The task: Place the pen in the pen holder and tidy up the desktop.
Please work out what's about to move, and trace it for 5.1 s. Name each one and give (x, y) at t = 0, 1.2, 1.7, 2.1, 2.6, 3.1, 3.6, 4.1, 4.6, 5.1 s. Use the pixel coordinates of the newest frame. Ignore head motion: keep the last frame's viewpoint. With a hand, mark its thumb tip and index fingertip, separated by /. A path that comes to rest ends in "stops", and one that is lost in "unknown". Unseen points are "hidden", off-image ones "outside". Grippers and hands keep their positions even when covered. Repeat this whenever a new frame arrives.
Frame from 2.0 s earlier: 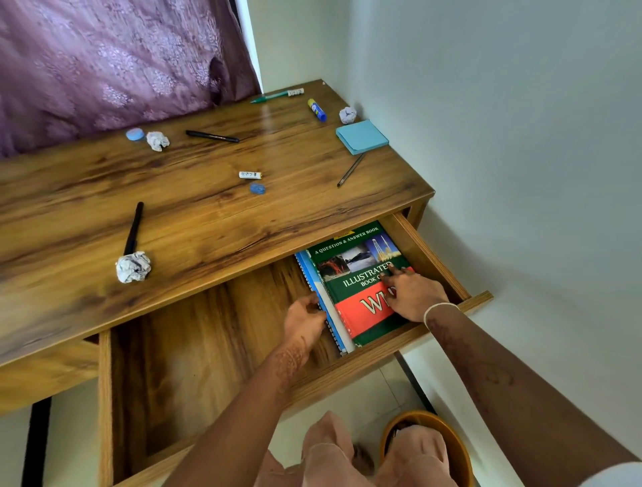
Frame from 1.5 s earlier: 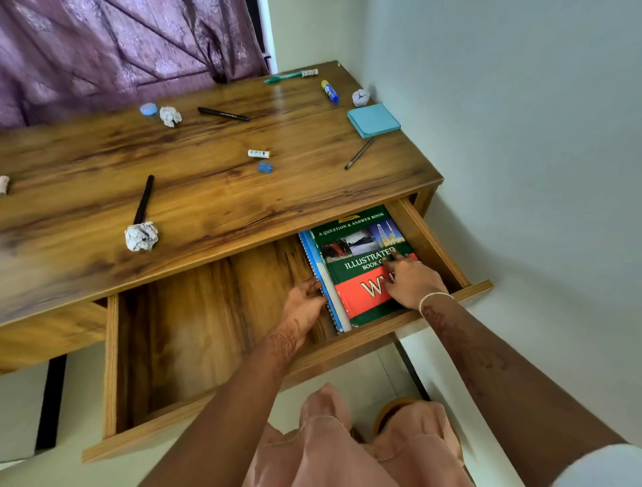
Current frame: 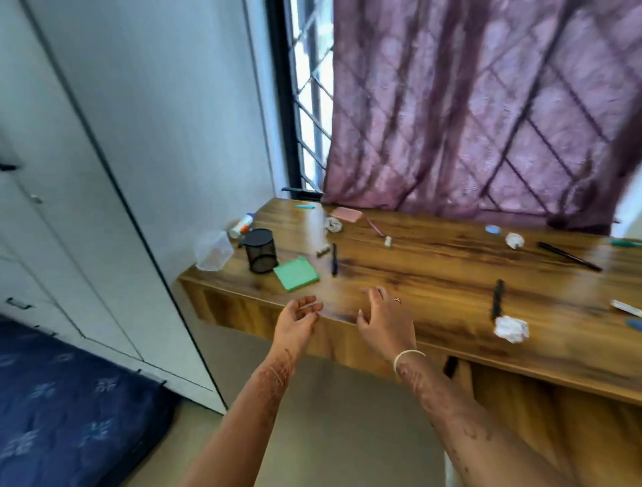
black mesh pen holder: (260, 250) (247, 231) (233, 210) (199, 199) (198, 198) (246, 217) (271, 219) (271, 201) (273, 197) (282, 199)
dark pen with blue end: hidden (244, 229) (244, 229) (244, 229) (261, 233) (290, 193) (292, 219) (284, 206) (287, 205) (298, 206)
left hand: (313, 315)/(315, 301) (242, 257)/(233, 251) (251, 218)/(239, 209) (219, 211)/(205, 204) (219, 211)/(206, 202) (263, 232)/(254, 222) (287, 237)/(273, 221) (288, 218)/(275, 208) (291, 216)/(278, 206) (299, 220)/(288, 208)
right hand: (359, 309)/(363, 286) (255, 221)/(271, 219) (262, 222)/(242, 232) (242, 238)/(239, 236) (269, 231)/(266, 231) (280, 190)/(285, 192) (280, 215)/(283, 211) (300, 203)/(302, 206) (308, 206)/(310, 207) (300, 188)/(302, 189)

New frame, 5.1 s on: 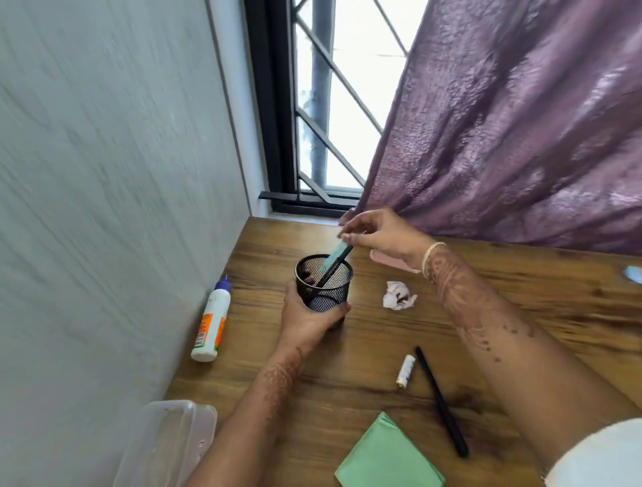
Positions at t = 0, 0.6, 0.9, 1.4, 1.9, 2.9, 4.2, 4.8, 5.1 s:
black mesh pen holder: (324, 287) (381, 300) (389, 310) (386, 318) (380, 321) (444, 323) outside outside outside
dark pen with blue end: (334, 267) (397, 276) (401, 285) (393, 293) (385, 289) (462, 295) outside outside outside
pink pen: (461, 286) (461, 286) (456, 282) (480, 242) (395, 303) (463, 314) outside outside outside
long black pen: (441, 402) (441, 402) (441, 402) (441, 402) (441, 402) (584, 300) outside outside outside
left hand: (351, 310)/(316, 277) (410, 327)/(375, 287) (423, 335)/(379, 293) (420, 342)/(375, 305) (414, 343)/(371, 306) (474, 358)/(440, 302) outside outside outside
right hand: (343, 240)/(343, 236) (483, 277)/(485, 278) (469, 293)/(480, 292) (458, 265)/(470, 260) (466, 282)/(441, 301) (624, 290)/outside outside outside outside

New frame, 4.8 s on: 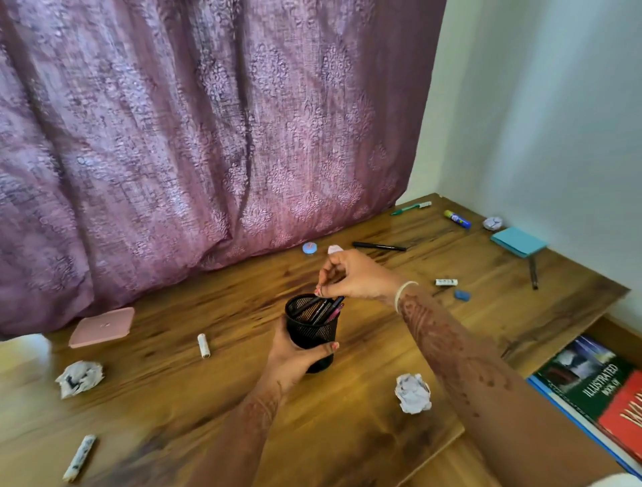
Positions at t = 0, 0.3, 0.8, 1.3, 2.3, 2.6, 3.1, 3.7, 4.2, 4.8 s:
black mesh pen holder: (313, 330) (316, 306) (322, 290) (322, 286) (403, 313) (464, 352) (501, 384) (469, 324) (499, 310) (514, 302)
dark pen with blue end: (315, 308) (323, 293) (333, 273) (333, 270) (432, 301) (475, 314) (503, 344) (468, 296) (498, 285) (511, 275)
pink pen: (332, 316) (334, 292) (339, 278) (337, 276) (429, 291) (483, 322) (512, 350) (474, 300) (506, 285) (518, 279)
long black pen: (328, 309) (337, 292) (337, 281) (338, 278) (435, 297) (498, 328) (532, 354) (489, 301) (521, 286) (535, 276)
black marker pen: (326, 309) (316, 270) (319, 259) (319, 261) hidden hidden hidden hidden hidden hidden
black pen with gold lettering: (379, 246) (379, 246) (379, 246) (372, 256) (414, 283) hidden hidden hidden hidden hidden
small blue sharpener: (462, 295) (462, 295) (462, 295) (462, 295) (462, 295) (462, 295) (462, 295) (467, 299) (521, 268) hidden
left hand: (339, 348)/(305, 311) (338, 322)/(312, 291) (341, 309)/(321, 277) (342, 307)/(318, 275) (430, 343)/(397, 296) (513, 381)/(449, 328) (563, 411)/(476, 364) (512, 335)/(449, 313) (550, 315)/(472, 299) (555, 311)/(489, 293)
right hand: (320, 295)/(322, 284) (311, 262)/(321, 258) (391, 255)/(395, 240) (384, 253)/(381, 249) (433, 250)/(433, 260) (529, 283)/(517, 292) (527, 320)/(518, 314) (474, 298)/(462, 291) (523, 260)/(526, 252) (547, 267)/(534, 255)

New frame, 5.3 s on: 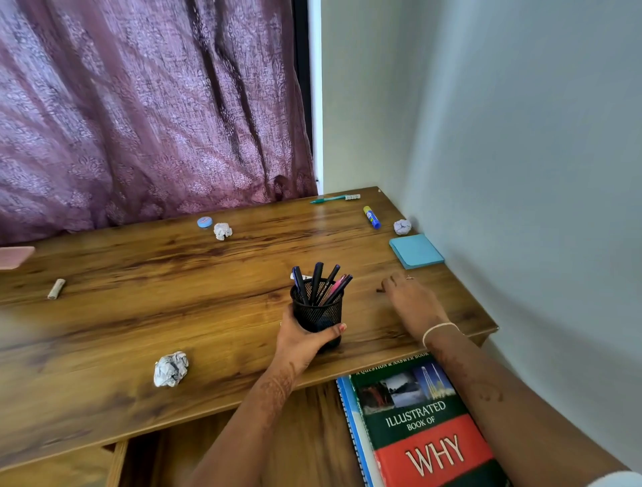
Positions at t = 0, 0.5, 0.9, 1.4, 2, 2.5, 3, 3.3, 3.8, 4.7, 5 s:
black mesh pen holder: (318, 313) (305, 296) (292, 264) (296, 222) (289, 223) (283, 234) (277, 234) (280, 244) (303, 279) (434, 294) (454, 283)
dark pen with blue end: (327, 284) (320, 262) (303, 236) (302, 199) (292, 200) (288, 207) (282, 206) (288, 213) hidden hidden hidden
pink pen: (334, 288) (323, 272) (311, 237) (308, 198) (298, 199) (294, 208) (288, 208) (294, 215) (348, 233) (455, 266) (475, 263)
long black pen: (339, 289) (326, 272) (312, 238) (313, 197) (302, 199) (297, 208) (291, 207) (298, 216) (354, 235) (463, 270) (484, 265)
thin grey pen: (383, 289) (323, 238) (306, 247) (298, 210) (289, 212) (284, 221) (278, 220) (286, 226) hidden hidden hidden
green pen: (327, 200) (327, 200) (327, 200) (327, 200) (337, 203) (340, 212) (322, 195) (321, 167) (307, 251) (416, 279) (443, 269)
left hand: (345, 328)/(305, 297) (331, 313)/(299, 282) (317, 277)/(287, 253) (322, 231)/(291, 219) (312, 229)/(281, 220) (306, 244)/(278, 228) (305, 243)/(270, 230) (308, 258)/(273, 238) (331, 302)/(297, 262) (459, 311)/(417, 283) (466, 305)/(434, 271)
right hand: (401, 301)/(384, 282) (323, 221)/(326, 202) (326, 202)/(321, 202) (335, 211)/(331, 198) (322, 200)/(317, 199) (326, 208)/(321, 207) (328, 198)/(320, 187) (333, 154)/(334, 147) (304, 231)/(310, 236) (457, 320)/(455, 302) (467, 321)/(466, 294)

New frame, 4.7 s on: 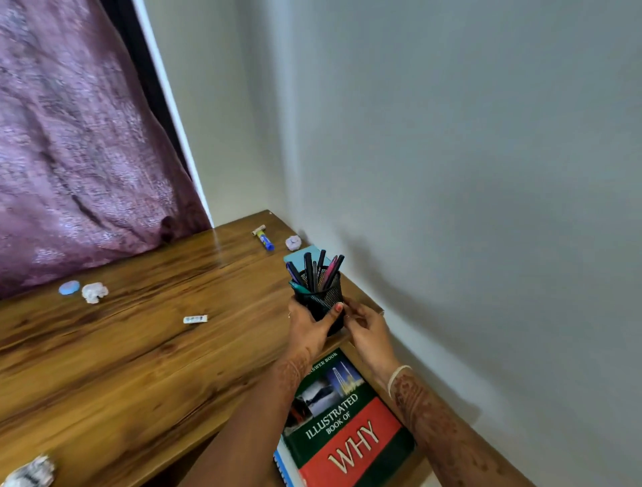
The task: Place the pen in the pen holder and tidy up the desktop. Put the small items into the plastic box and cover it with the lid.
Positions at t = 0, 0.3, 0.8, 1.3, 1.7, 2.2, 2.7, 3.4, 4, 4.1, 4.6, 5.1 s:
black mesh pen holder: (320, 298) (338, 285) (343, 277) stops
pink pen: (330, 269) (350, 262) (352, 259) stops
long black pen: (335, 271) (355, 261) (356, 259) (358, 259) (358, 259) hidden hidden hidden hidden hidden hidden hidden
green pen: (302, 289) (326, 273) (334, 273) (335, 272) (335, 272) hidden hidden hidden hidden hidden hidden hidden
left hand: (343, 307)/(307, 293) (352, 300)/(323, 277) (351, 293)/(322, 270) (339, 301)/(318, 285) (257, 323)/(256, 305) outside outside unknown
right hand: (344, 316)/(338, 301) (357, 314)/(352, 290) (350, 308)/(357, 279) (348, 315)/(358, 294) (298, 334)/(305, 315) (69, 447)/(68, 417) outside unknown

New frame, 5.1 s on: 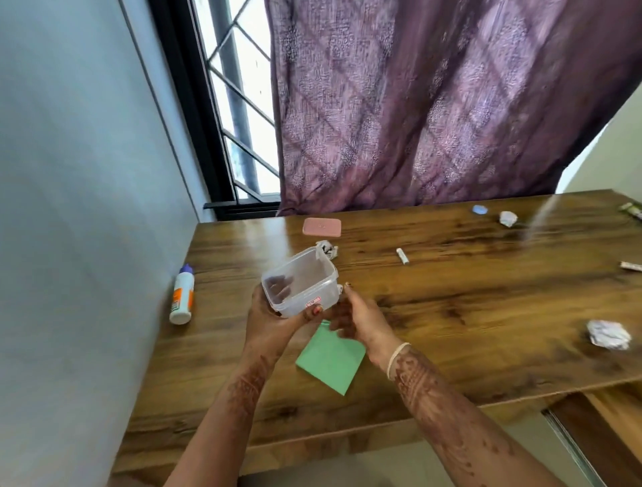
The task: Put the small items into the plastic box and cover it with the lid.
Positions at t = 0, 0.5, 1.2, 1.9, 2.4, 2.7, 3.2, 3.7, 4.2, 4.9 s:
clear plastic box: (301, 284) (297, 281) (365, 278) (367, 278) (400, 264) (437, 268) (491, 270) (534, 259) (550, 260) (576, 256)
small white battery: (341, 290) (348, 288) (385, 272) (381, 277) (427, 275) (455, 274) (501, 273) (549, 258) (564, 260) (575, 234)
small white battery: (402, 256) (402, 256) (400, 253) (398, 251) (414, 256) (447, 272) (507, 275) (555, 261) (570, 262) (580, 235)
small white battery: (631, 266) (631, 266) (631, 266) (631, 266) (631, 266) (631, 266) (631, 266) (624, 267) (609, 237) (590, 258)
left hand: (319, 313)/(289, 281) (313, 302)/(286, 273) (376, 296)/(353, 264) (389, 290)/(355, 263) (424, 283)/(400, 250) (462, 288)/(438, 254) (507, 289)/(484, 254) (554, 272)/(532, 244) (572, 275)/(549, 246) (618, 266)/(580, 239)
right hand: (342, 284)/(325, 301) (341, 291)/(343, 280) (389, 269)/(382, 247) (405, 255)/(392, 246) (413, 258)/(412, 250) (454, 266)/(450, 258) (564, 243)/(566, 248) (629, 275)/(621, 258) (603, 234)/(612, 236) (598, 244)/(600, 241)

